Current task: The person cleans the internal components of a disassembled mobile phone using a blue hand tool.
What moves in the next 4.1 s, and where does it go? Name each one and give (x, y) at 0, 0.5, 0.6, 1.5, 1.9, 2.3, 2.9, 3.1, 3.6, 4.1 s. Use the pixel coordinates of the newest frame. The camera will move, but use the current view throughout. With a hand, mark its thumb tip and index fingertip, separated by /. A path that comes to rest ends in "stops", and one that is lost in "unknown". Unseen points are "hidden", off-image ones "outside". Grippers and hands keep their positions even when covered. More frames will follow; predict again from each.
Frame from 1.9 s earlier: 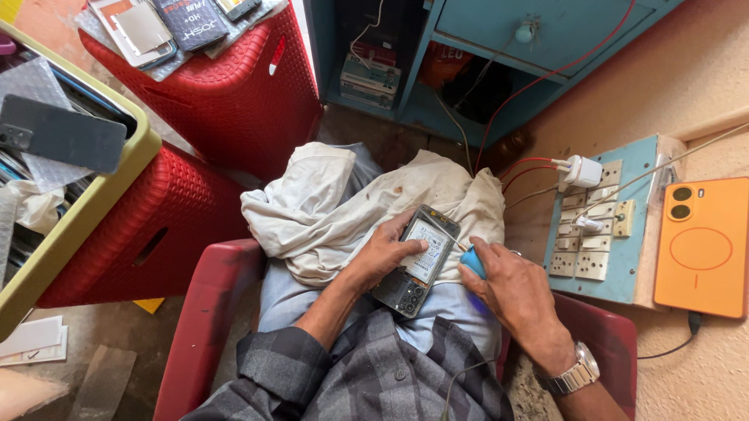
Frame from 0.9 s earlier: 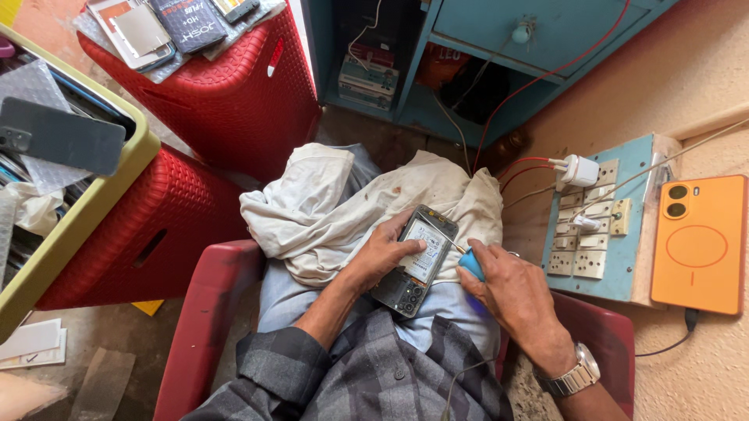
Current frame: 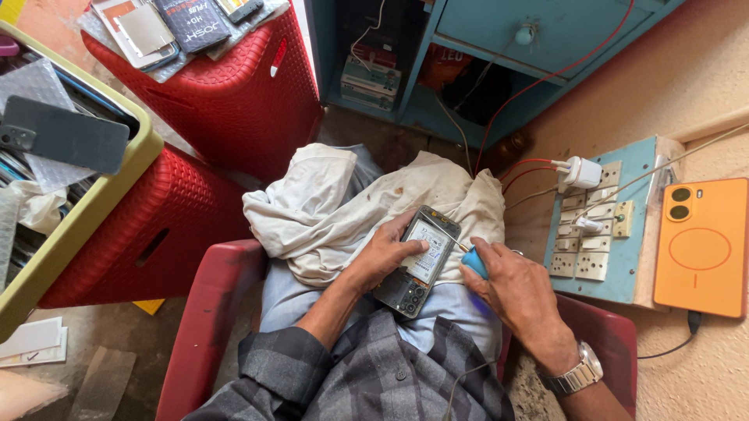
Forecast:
blue electric hand tool with metal rod: (476, 265) (476, 268) (476, 267) (477, 266) (478, 263) (476, 267) (475, 267) (475, 267) (476, 271) (517, 329)
right hand: (462, 270)/(475, 242) (462, 273)/(476, 244) (462, 272)/(476, 242) (462, 271)/(475, 241) (463, 266)/(478, 239) (462, 270)/(476, 243) (461, 271)/(474, 242) (461, 272)/(474, 244) (461, 278)/(472, 248) (537, 291)/(492, 274)

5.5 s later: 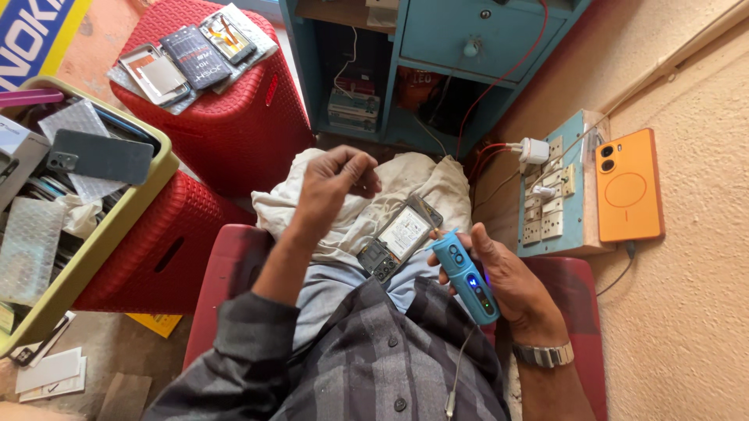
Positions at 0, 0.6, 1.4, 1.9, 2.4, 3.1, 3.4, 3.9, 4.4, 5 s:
disassembled black phone with white battery: (399, 239) (399, 239) (402, 239) (372, 202) (426, 217) (427, 215) (427, 224) (424, 226) stops
blue electric hand tool with metal rod: (465, 277) (453, 276) (495, 276) (496, 265) (479, 242) (476, 227) (478, 221) stops
left hand: (364, 158)/(373, 167) (402, 183)/(411, 185) (409, 219)/(404, 208) (361, 182)/(361, 171) (407, 195)/(403, 188) (390, 171)/(399, 177) (392, 190)/(399, 188) (386, 190)/(396, 189) stops
right hand: (482, 225)/(436, 239) (449, 240)/(427, 243) (499, 238)/(479, 235) (497, 230)/(480, 223) (458, 231)/(461, 214) (454, 224)/(460, 204) stops

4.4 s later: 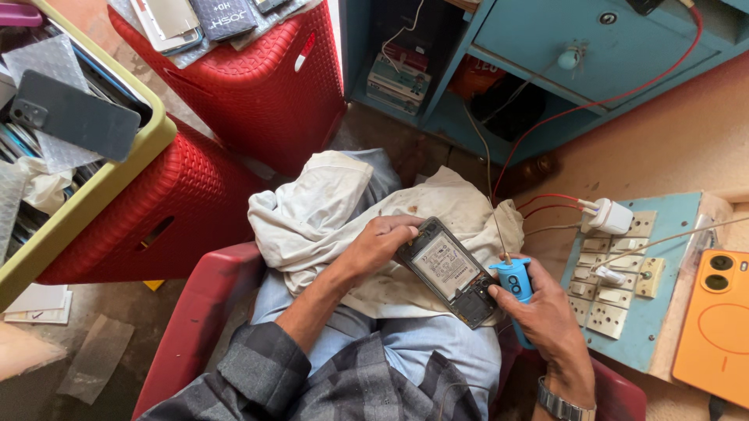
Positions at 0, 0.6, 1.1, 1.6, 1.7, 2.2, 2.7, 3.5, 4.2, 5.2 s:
disassembled black phone with white battery: (451, 272) (450, 273) (452, 273) (454, 273) (453, 273) (454, 273) (458, 263) (459, 257) stops
blue electric hand tool with metal rod: (516, 292) (514, 294) (515, 295) (515, 295) (516, 296) (516, 296) (520, 299) (496, 288) (492, 282) (486, 285)
left hand: (411, 231)/(429, 228) (417, 226)/(431, 231) (424, 240)/(434, 231) (423, 235)/(432, 230) (420, 227)/(433, 232) (426, 235)/(434, 229) (436, 241)/(440, 216) (443, 233)/(443, 215) (444, 238)/(444, 214) (443, 239)/(442, 214)
right hand: (492, 289)/(503, 259) (491, 290)/(504, 261) (492, 291)/(503, 261) (492, 292)/(504, 261) (492, 291)/(503, 261) (491, 291)/(504, 263) (497, 290)/(507, 268) (479, 286)/(498, 263) (477, 282)/(497, 255) (470, 287)/(489, 261)

